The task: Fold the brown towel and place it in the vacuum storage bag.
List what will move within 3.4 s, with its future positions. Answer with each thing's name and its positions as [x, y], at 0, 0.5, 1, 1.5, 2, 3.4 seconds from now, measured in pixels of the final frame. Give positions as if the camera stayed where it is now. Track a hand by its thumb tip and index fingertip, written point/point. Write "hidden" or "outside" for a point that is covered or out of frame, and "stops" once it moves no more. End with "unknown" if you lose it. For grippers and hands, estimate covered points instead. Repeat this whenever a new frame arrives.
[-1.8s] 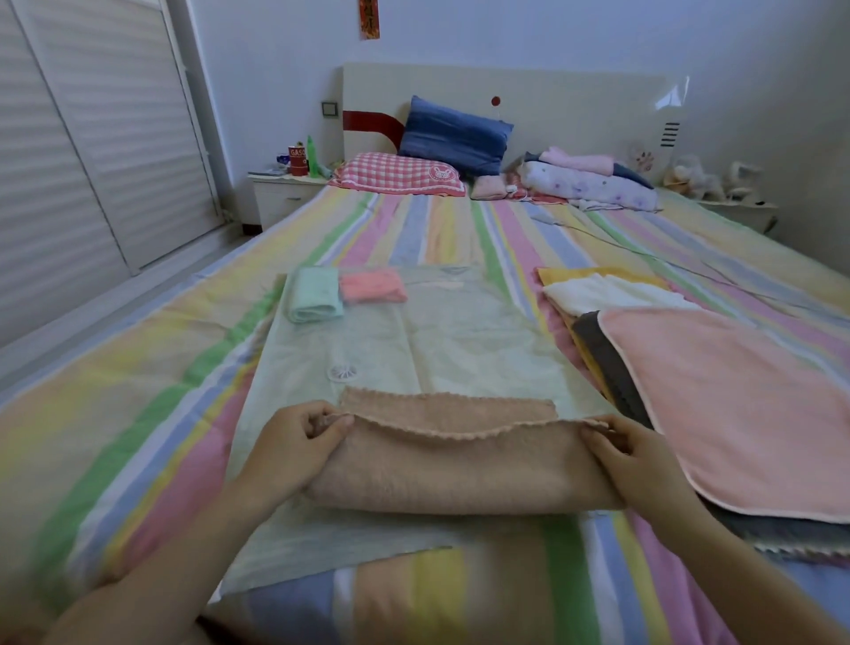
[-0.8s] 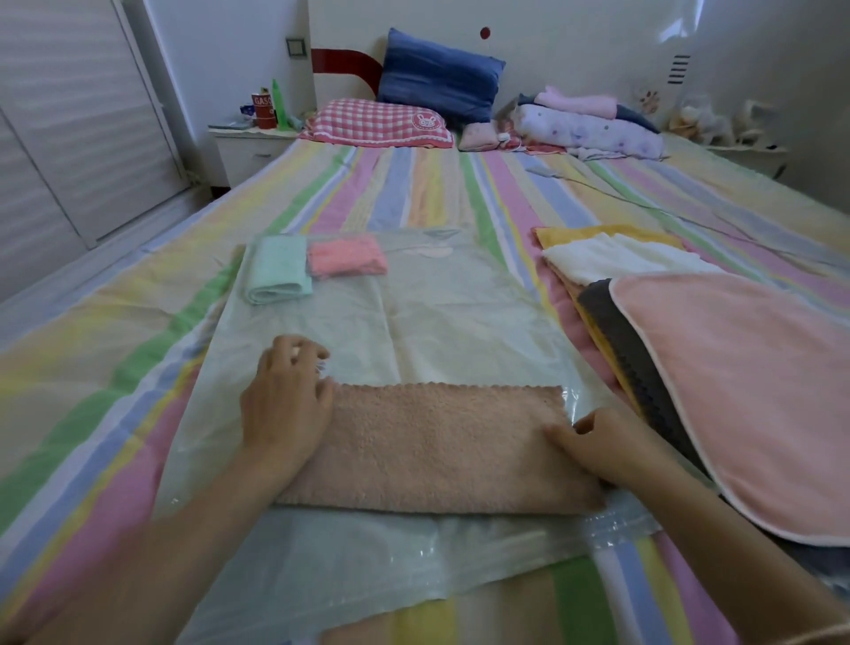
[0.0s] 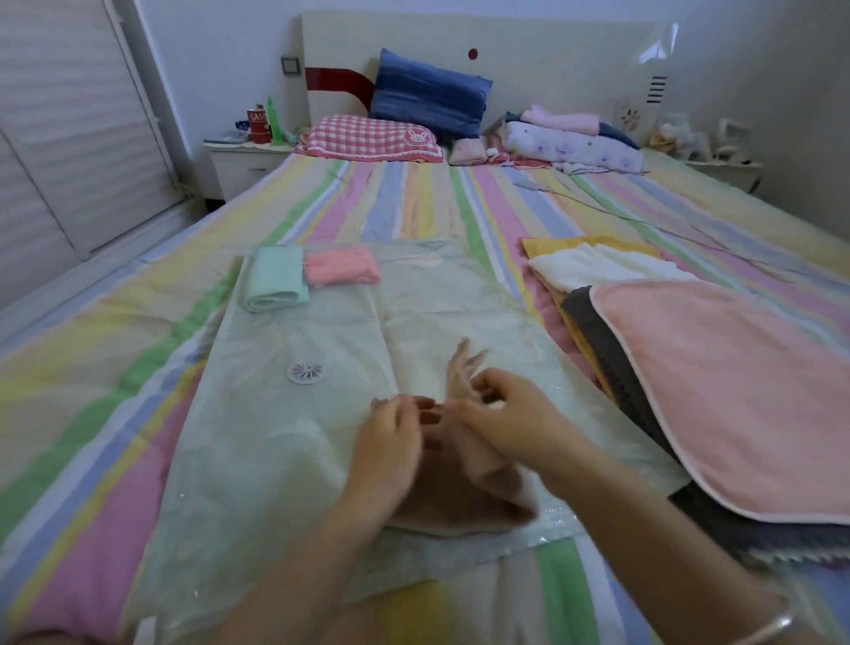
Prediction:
brown towel: [467, 472] [444, 460] [452, 462] [494, 473] [464, 476] [463, 485]
left hand: [411, 395]/[438, 409] [400, 440]/[410, 384] [389, 443]/[413, 405] [487, 490]/[491, 425] [431, 447]/[452, 424] [405, 546]/[415, 532]
right hand: [443, 399]/[455, 402] [490, 428]/[493, 417] [483, 464]/[508, 433] [529, 465]/[486, 430] [496, 421]/[470, 400] [483, 514]/[498, 493]

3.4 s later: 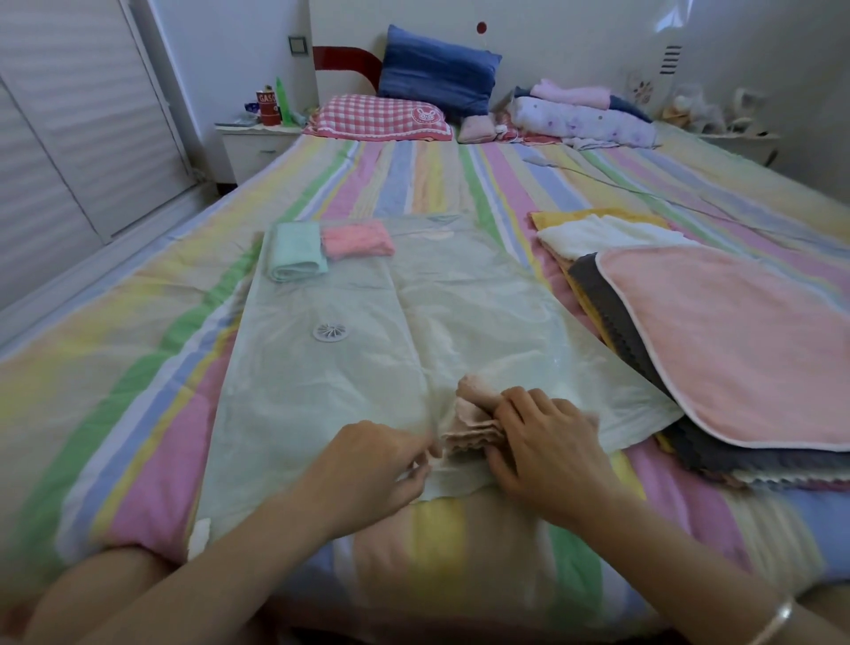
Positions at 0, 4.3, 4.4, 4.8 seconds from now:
clear vacuum storage bag: [409, 332] [362, 265] stops
left hand: [427, 466]/[434, 458] [288, 277]/[283, 253] stops

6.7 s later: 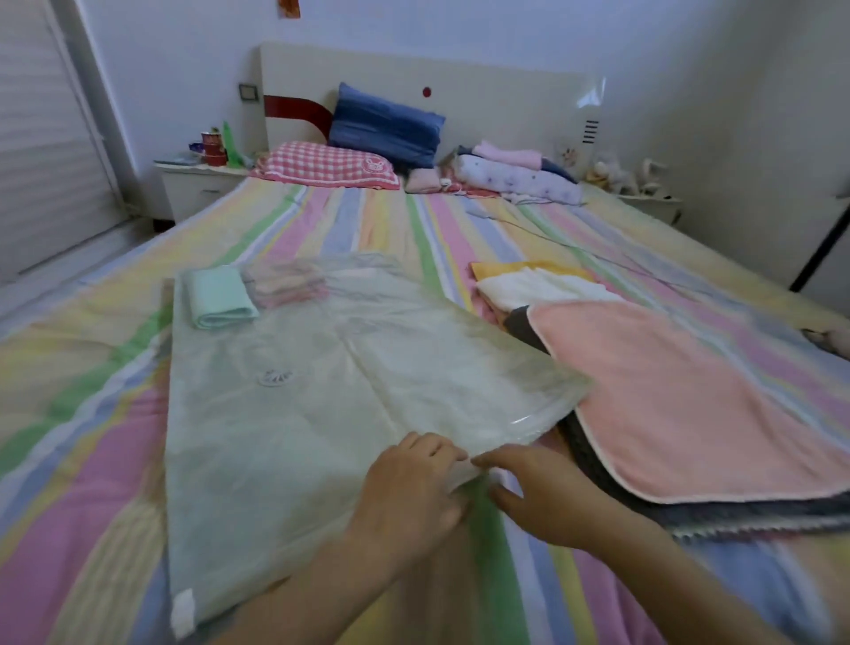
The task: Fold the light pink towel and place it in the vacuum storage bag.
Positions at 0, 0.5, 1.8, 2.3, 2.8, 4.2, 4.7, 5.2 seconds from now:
light pink towel with white trim: [677, 392] [677, 392] [548, 383] [495, 519] [497, 523] [378, 487] [351, 474] [306, 482]
clear vacuum storage bag: [352, 372] [344, 390] stops
left hand: [471, 498]/[467, 467] [430, 516]/[435, 511] [426, 345]/[430, 347] [399, 469]/[401, 487] [392, 444]/[390, 448] [246, 438]/[244, 398] [403, 489]/[404, 442] [261, 436]/[276, 438]
right hand: [483, 477]/[469, 459] [610, 456]/[625, 455] [647, 451]/[640, 434] [596, 520]/[618, 543] [615, 461]/[624, 470] [460, 409]/[478, 418] [447, 410]/[442, 423] [280, 478]/[270, 464]

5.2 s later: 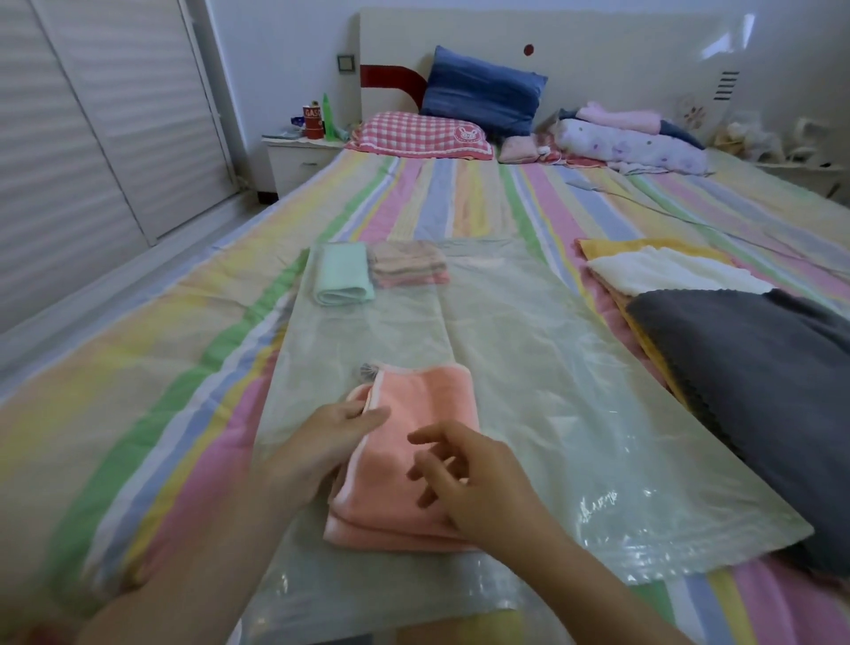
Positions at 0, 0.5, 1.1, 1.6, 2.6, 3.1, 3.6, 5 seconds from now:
light pink towel with white trim: [412, 452] [404, 458] [445, 487] [472, 505] [449, 496] [512, 511] [577, 506] [479, 267]
clear vacuum storage bag: [452, 359] [452, 359] [452, 359] [452, 359] [452, 359] [452, 359] [456, 376] [443, 366]
left hand: [390, 406]/[403, 409] [364, 438]/[358, 399] [472, 537]/[460, 538] [434, 456]/[427, 471] [429, 442]/[405, 445] [503, 632]/[485, 568] [498, 580]/[487, 573] [411, 240]/[420, 235]
right hand: [419, 451]/[408, 436] [429, 534]/[429, 493] [484, 494]/[473, 478] [521, 440]/[519, 445] [466, 545]/[464, 476] [513, 529]/[526, 497] [590, 558]/[597, 508] [474, 275]/[487, 278]

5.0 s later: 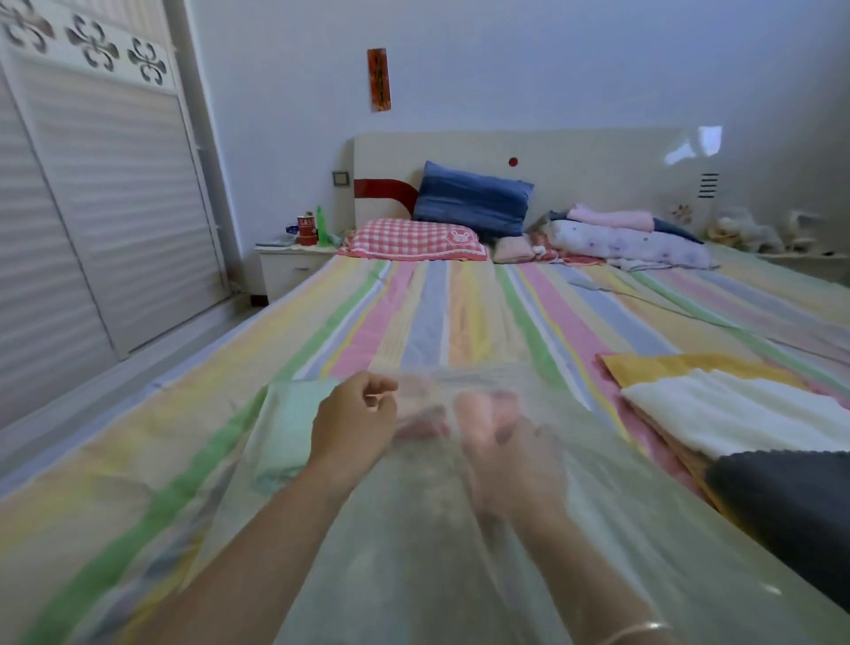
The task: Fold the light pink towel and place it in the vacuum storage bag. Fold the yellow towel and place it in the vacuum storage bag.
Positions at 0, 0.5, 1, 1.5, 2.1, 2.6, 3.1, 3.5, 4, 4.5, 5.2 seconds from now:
light pink towel with white trim: [487, 423] [472, 413] [466, 390] [463, 387] [446, 382] [470, 406] stops
clear vacuum storage bag: [445, 545] [468, 528] [461, 508] [460, 512] [454, 510] [474, 566] outside outside outside stops
left hand: [388, 398]/[401, 390] [437, 406]/[410, 381] [431, 411]/[413, 389] [429, 418]/[410, 388] [429, 422]/[411, 391] [492, 432]/[485, 406] outside outside unknown
right hand: [480, 434]/[499, 434] [472, 422]/[479, 423] [469, 414]/[469, 425] [446, 431]/[455, 403] [443, 418]/[444, 415] [496, 528]/[496, 532] outside unknown

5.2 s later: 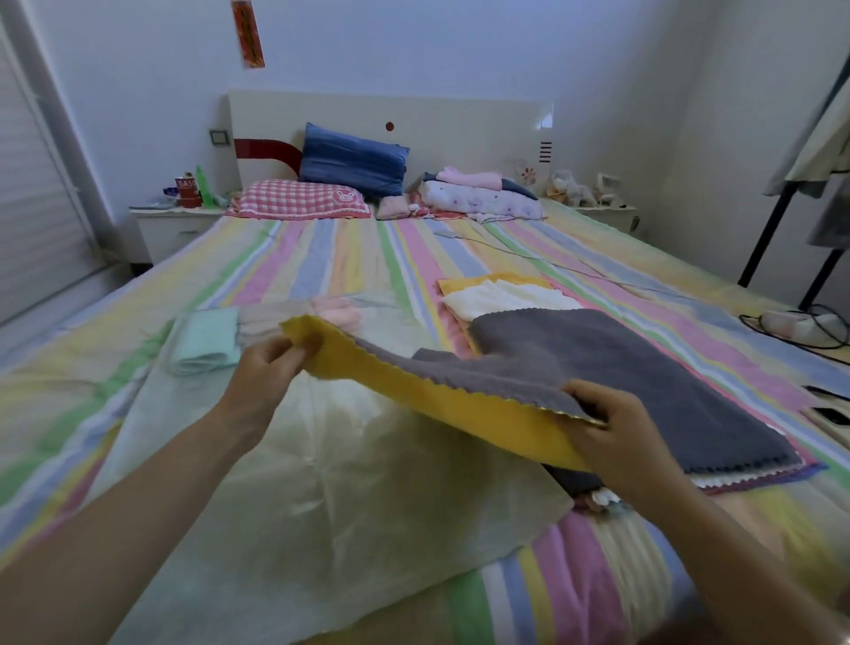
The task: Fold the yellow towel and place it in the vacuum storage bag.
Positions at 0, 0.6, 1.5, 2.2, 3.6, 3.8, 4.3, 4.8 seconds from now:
yellow towel with grey back: [458, 392] [424, 544] [394, 519] [392, 514] [375, 509] [379, 508] [375, 513] [373, 506]
left hand: [319, 337]/[329, 342] [324, 446]/[321, 462] [263, 439]/[244, 464] [235, 429]/[228, 443] [302, 460]/[285, 446] [305, 473]/[280, 418] [324, 475]/[331, 430] [327, 518]/[340, 490]
right hand: [545, 408]/[545, 427] [532, 481]/[560, 508] [466, 401]/[482, 405] [430, 394]/[446, 406] [305, 480]/[295, 469] [354, 444]/[349, 424] [342, 498]/[355, 469] [365, 581]/[353, 533]

